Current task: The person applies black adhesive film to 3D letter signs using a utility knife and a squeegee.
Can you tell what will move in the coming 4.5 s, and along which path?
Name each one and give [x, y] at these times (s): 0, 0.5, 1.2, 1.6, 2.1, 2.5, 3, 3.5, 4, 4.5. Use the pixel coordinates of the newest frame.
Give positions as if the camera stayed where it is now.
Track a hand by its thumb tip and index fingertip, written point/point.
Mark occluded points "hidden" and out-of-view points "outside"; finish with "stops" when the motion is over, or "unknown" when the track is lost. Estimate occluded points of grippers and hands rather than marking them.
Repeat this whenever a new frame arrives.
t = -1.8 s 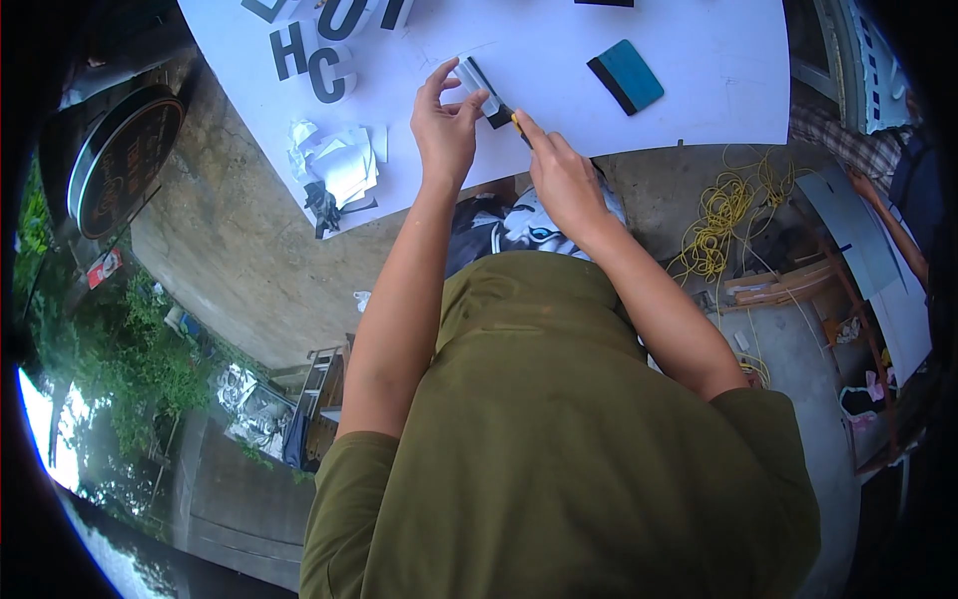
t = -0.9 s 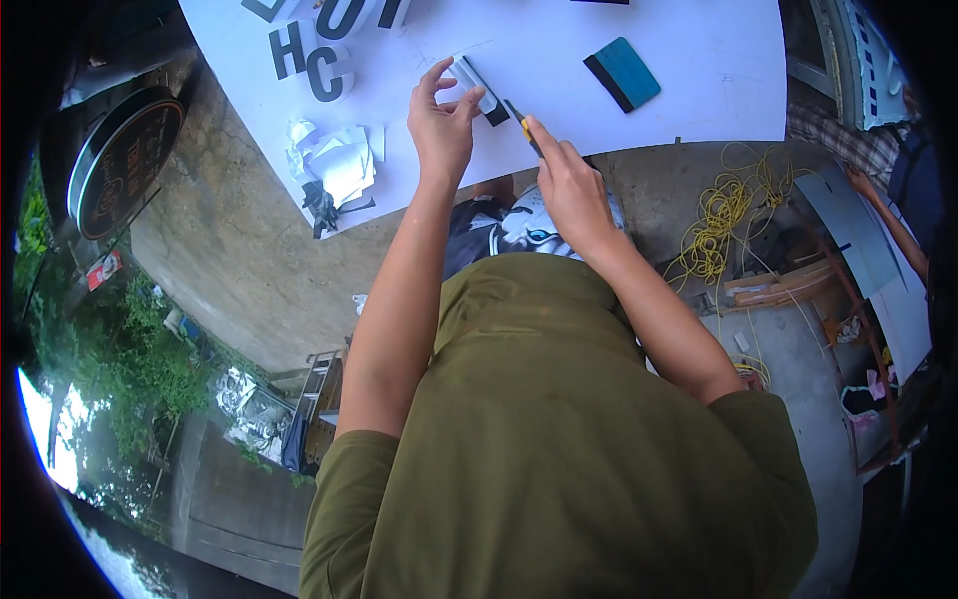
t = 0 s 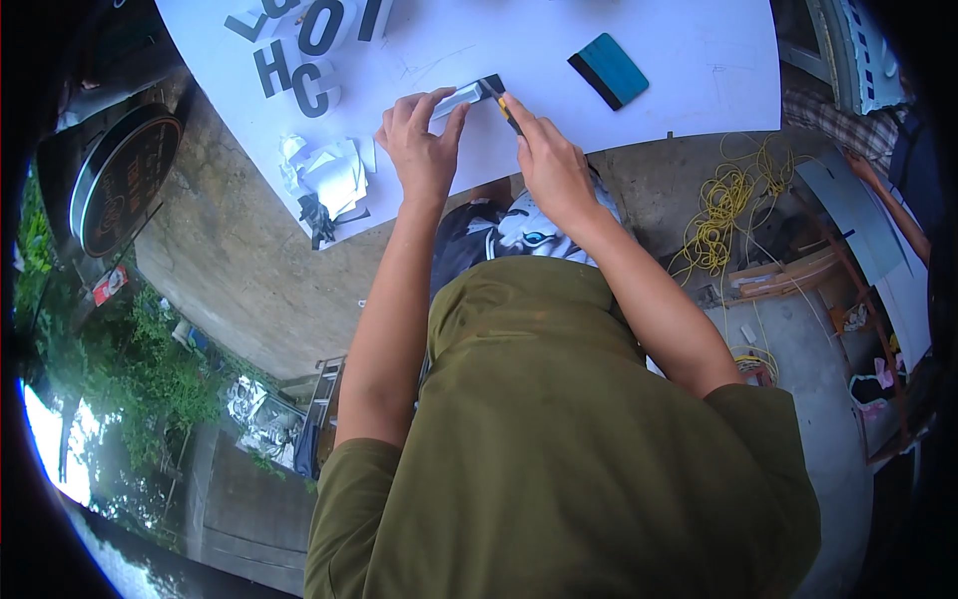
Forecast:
yellow and black utility knife: [512, 117] [507, 117] [508, 116] [513, 122] [556, 99] [541, 50] [445, 141] [354, 449] [231, 399] [205, 377]
white 3D letter I with black film: [457, 99] [459, 103] [460, 102] [461, 101] [464, 102] [460, 101] [356, 128] [306, 164] [310, 206] [324, 209]
black film offcut strips: [493, 85] [491, 81] [490, 80] [489, 80] [487, 85] [493, 85] [426, 170] [385, 397] [268, 362] [257, 349]
left hand: [467, 108]/[454, 94] [465, 107]/[451, 96] [467, 105]/[456, 98] [467, 106]/[456, 99] [469, 117]/[456, 104] [441, 121]/[431, 106] [246, 227]/[275, 196] [216, 269]/[222, 243] [230, 385]/[215, 365] [232, 366]/[216, 353]
right hand: [521, 142]/[511, 97] [520, 141]/[506, 97] [526, 144]/[507, 99] [530, 150]/[512, 107] [548, 123]/[561, 88] [505, 85]/[534, 63] [400, 216]/[428, 134] [364, 454]/[332, 390] [253, 404]/[230, 377] [241, 387]/[214, 357]

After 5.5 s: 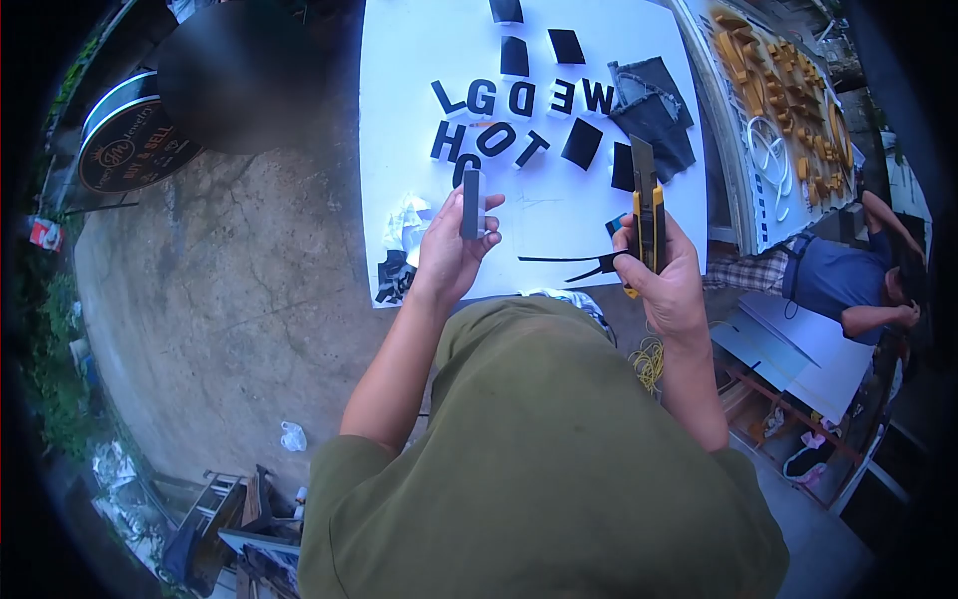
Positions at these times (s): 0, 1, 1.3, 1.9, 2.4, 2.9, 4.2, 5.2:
yellow and black utility knife: [647, 219] [663, 202] [585, 200] [539, 217] [599, 225] [666, 233] [681, 237] [690, 244]
white 3D letter I with black film: [473, 204] [534, 211] [525, 211] [525, 211] [525, 211] [532, 209] [468, 64] [467, 69]
black film offcut strips: [602, 265] [630, 231] [565, 245] [392, 268] [394, 278] stops
left hand: [461, 194]/[481, 185] [578, 198]/[566, 175] [556, 242]/[551, 237] [402, 279]/[398, 276] [461, 255]/[453, 232] [522, 223]/[531, 195] [519, 55]/[486, 46] [507, 47]/[496, 53]
right hand: [614, 264]/[622, 221] [641, 227]/[645, 202] [569, 240]/[573, 209] [528, 247]/[531, 231] [583, 244]/[584, 230] [655, 245]/[652, 235] [675, 245]/[674, 242] [683, 250]/[681, 247]

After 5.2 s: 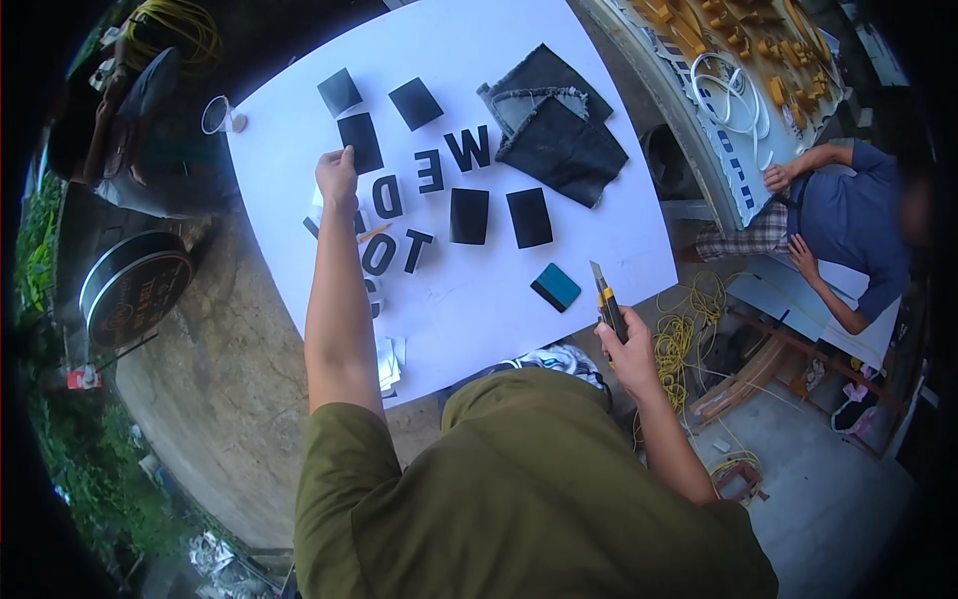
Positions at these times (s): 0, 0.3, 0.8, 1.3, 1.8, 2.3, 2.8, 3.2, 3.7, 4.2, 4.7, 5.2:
yellow and black utility knife: [611, 310] [564, 317] [514, 376] [560, 389] [625, 389] [605, 379] [549, 402] [549, 411] [562, 392] [555, 358] [515, 332] [498, 320]
white 3D letter L with black film sheet: [359, 142] [381, 246] [431, 402] [468, 384] [487, 333] [481, 328] [481, 328] [481, 328] [481, 328] [482, 317] stops
left hand: [350, 147]/[348, 153] [365, 252]/[365, 254] [427, 411]/[407, 370] [456, 388]/[461, 375] [474, 337]/[482, 324] [467, 362]/[465, 346] [494, 383]/[502, 371] [505, 384]/[517, 377] [460, 348]/[451, 341] [471, 328]/[459, 301] [482, 326]/[470, 295] [484, 327]/[471, 293]
right hand: [599, 325]/[601, 315] [553, 334]/[555, 323] [501, 391]/[502, 374] [547, 404]/[549, 389] [616, 401]/[617, 390] [597, 391]/[598, 379] [552, 418]/[541, 409] [552, 425]/[539, 418] [564, 405]/[554, 390] [558, 371]/[556, 342] [526, 348]/[516, 320] [514, 339]/[498, 313]

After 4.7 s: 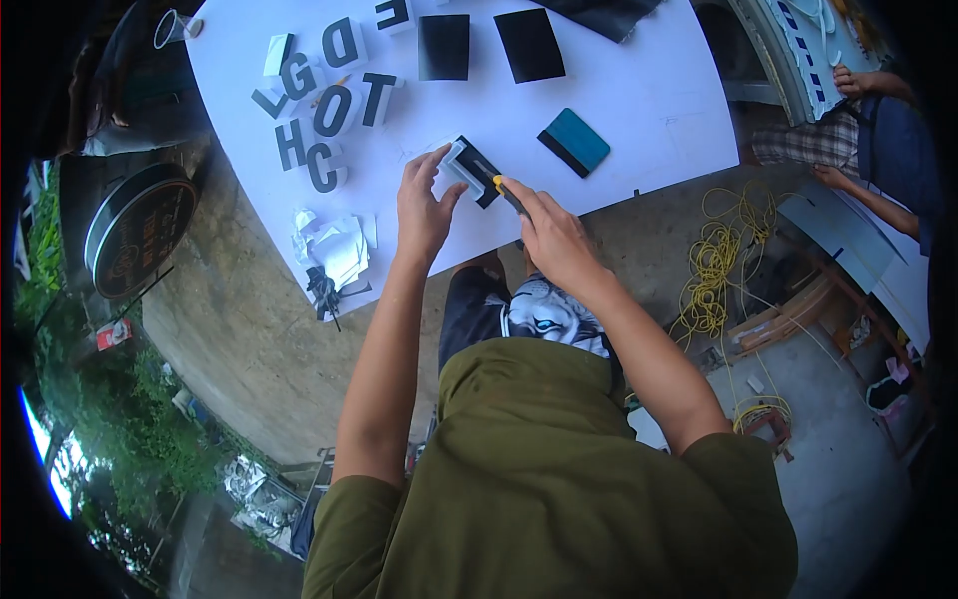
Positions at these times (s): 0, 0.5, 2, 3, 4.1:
yellow and black utility knife: [509, 195] [488, 180] [500, 197] [517, 211] [509, 185]
left hand: [467, 189]/[448, 146] [472, 193]/[449, 144] [472, 193]/[448, 146] [471, 193]/[445, 148] [466, 194]/[474, 171]
right hand: [526, 219]/[510, 176] [512, 208]/[488, 171] [527, 228]/[502, 189] [539, 238]/[519, 197] [532, 215]/[510, 176]

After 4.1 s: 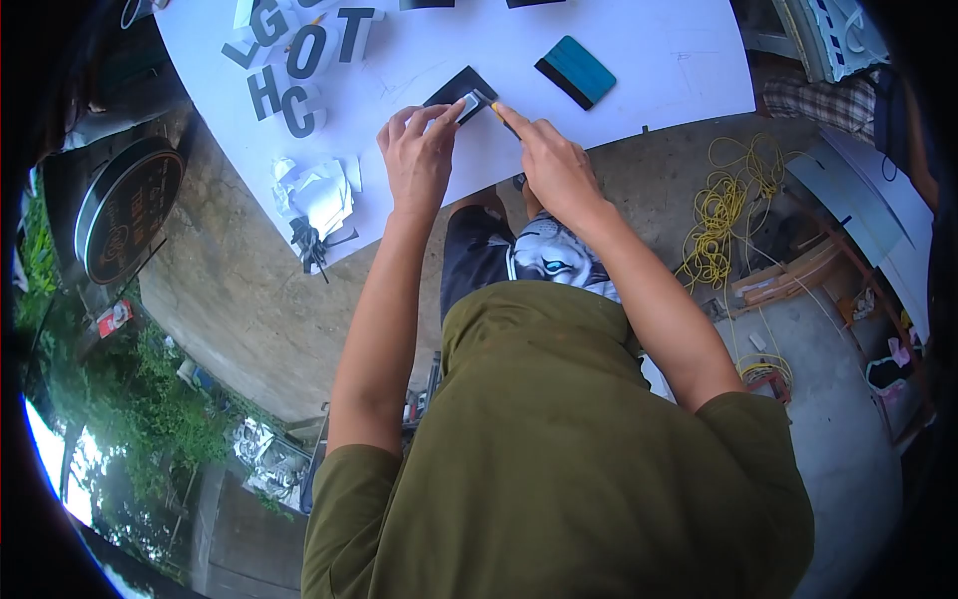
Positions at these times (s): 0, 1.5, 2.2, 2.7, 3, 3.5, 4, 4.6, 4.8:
yellow and black utility knife: [503, 115] [521, 121] [487, 129] [482, 128] [481, 127] [495, 149] [507, 166] [521, 166] [529, 160]
white 3D letter L with black film sheet: [463, 99] [450, 109] [455, 122] [453, 122] [452, 123] [452, 125] [453, 125] [447, 129] [441, 140]
left hand: [456, 126]/[464, 101] [455, 128]/[447, 97] [472, 144]/[437, 101] [479, 153]/[443, 102] [480, 154]/[442, 106] [480, 154]/[440, 103] [480, 154]/[441, 105] [476, 147]/[419, 116] [446, 140]/[396, 127]
right hand: [530, 148]/[504, 106] [537, 155]/[523, 105] [509, 160]/[486, 117] [507, 159]/[482, 118] [507, 157]/[482, 116] [516, 181]/[495, 136] [525, 200]/[508, 154] [537, 204]/[523, 157] [542, 197]/[533, 148]

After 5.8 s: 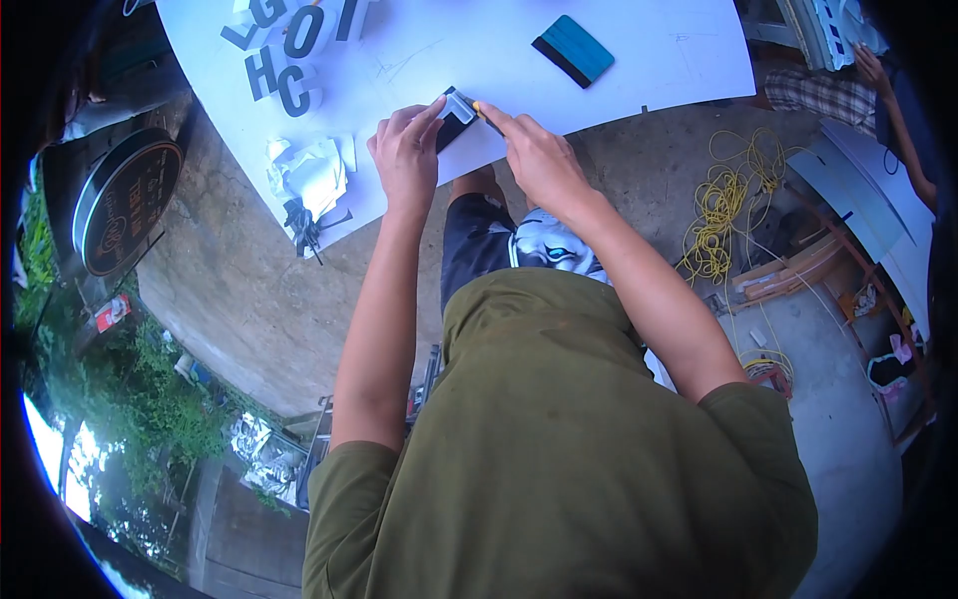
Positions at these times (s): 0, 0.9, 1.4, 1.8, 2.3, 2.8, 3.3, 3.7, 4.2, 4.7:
yellow and black utility knife: [488, 117] [495, 129] [502, 141] [509, 140] [493, 124] [483, 124] [482, 128] [484, 134] [495, 129] [506, 140]
left hand: [440, 123]/[446, 101] [439, 121]/[444, 101] [439, 121]/[443, 101] [439, 122]/[436, 100] [444, 125]/[430, 98] [452, 126]/[434, 102] [452, 125]/[431, 101] [453, 126]/[432, 101] [449, 124]/[416, 109] [452, 132]/[431, 100]
right hand: [512, 142]/[486, 104] [519, 160]/[492, 120] [526, 172]/[502, 129] [529, 171]/[510, 125] [510, 152]/[494, 108] [504, 151]/[482, 108] [499, 159]/[481, 111] [498, 166]/[483, 118] [510, 163]/[498, 113] [527, 165]/[505, 123]

